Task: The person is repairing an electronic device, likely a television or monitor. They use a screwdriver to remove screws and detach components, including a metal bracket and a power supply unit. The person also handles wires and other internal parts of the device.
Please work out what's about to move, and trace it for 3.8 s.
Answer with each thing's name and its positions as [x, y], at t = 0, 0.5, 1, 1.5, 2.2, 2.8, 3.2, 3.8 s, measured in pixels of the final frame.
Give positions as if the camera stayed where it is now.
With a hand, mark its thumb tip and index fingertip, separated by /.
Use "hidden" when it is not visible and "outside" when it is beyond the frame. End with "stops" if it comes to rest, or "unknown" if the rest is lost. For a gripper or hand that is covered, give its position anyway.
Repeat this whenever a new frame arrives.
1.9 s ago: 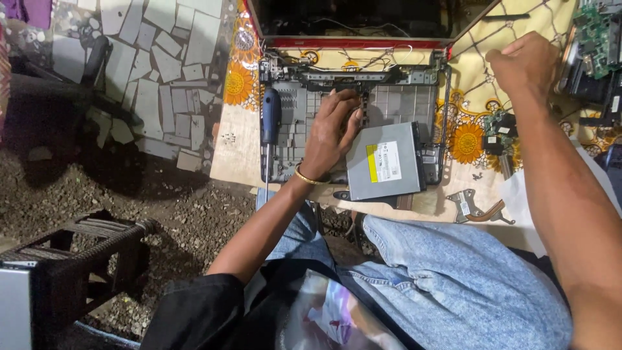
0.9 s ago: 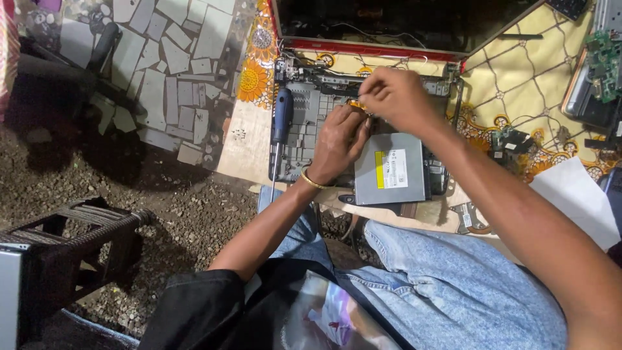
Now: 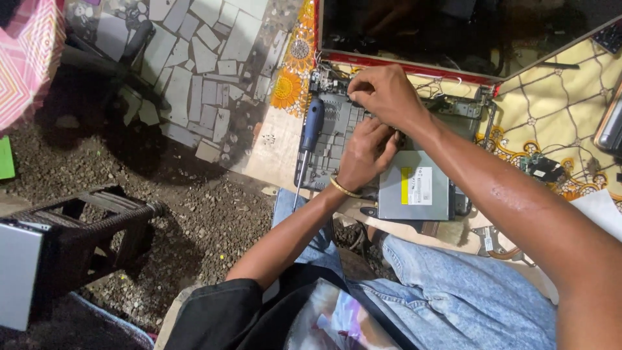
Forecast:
left hand: [397, 135]/[396, 134] [392, 143]/[383, 142] [396, 153]/[392, 149] [348, 125]/[349, 117] [354, 126]/[356, 118] [355, 126]/[357, 114] [360, 130]/[361, 108] [360, 132]/[362, 102]
right hand: [353, 93]/[348, 91] [351, 89]/[347, 88] [355, 97]/[354, 95] [365, 96]/[361, 93] [369, 101]/[367, 98] [374, 97]/[368, 95] [374, 98]/[368, 96] [369, 103]/[369, 101]

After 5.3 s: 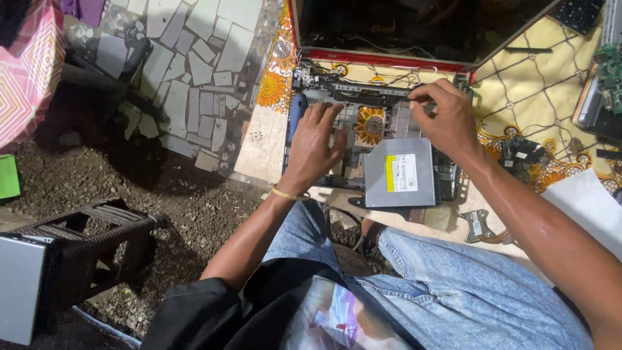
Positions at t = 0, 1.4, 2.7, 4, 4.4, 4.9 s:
silver optical drive with yellow and white label: [400, 173] [401, 170] [401, 171] [402, 173] [404, 171] [409, 163]
left hand: [345, 131]/[345, 108] [346, 178]/[348, 174] outside [308, 212]/[299, 226] [328, 245]/[315, 250] [359, 191]/[358, 167]
right hand: [417, 105]/[415, 99] [416, 212]/[416, 147] [421, 211]/[414, 144] [420, 211]/[409, 137] [421, 213]/[414, 136] [420, 202]/[418, 128]

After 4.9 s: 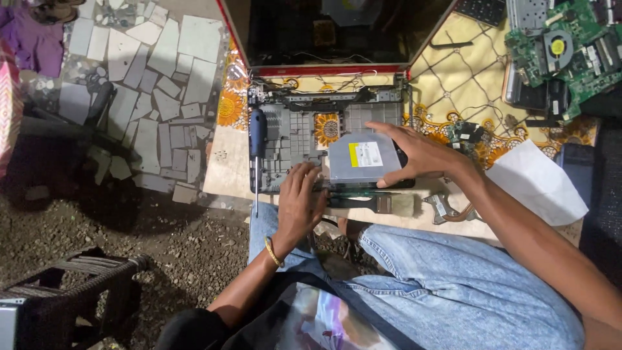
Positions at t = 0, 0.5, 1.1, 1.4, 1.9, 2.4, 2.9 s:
silver optical drive with yellow and white label: [364, 157] [387, 139] [484, 62] [464, 46] [449, 48] [445, 49] [446, 56]
left hand: [325, 191]/[321, 169] [326, 193]/[325, 185] stops
right hand: [380, 190]/[368, 125] [410, 160]/[389, 114] [465, 86]/[516, 52] [435, 73]/[489, 37] [414, 75]/[469, 36] [411, 76]/[461, 40] [454, 132]/[473, 110]

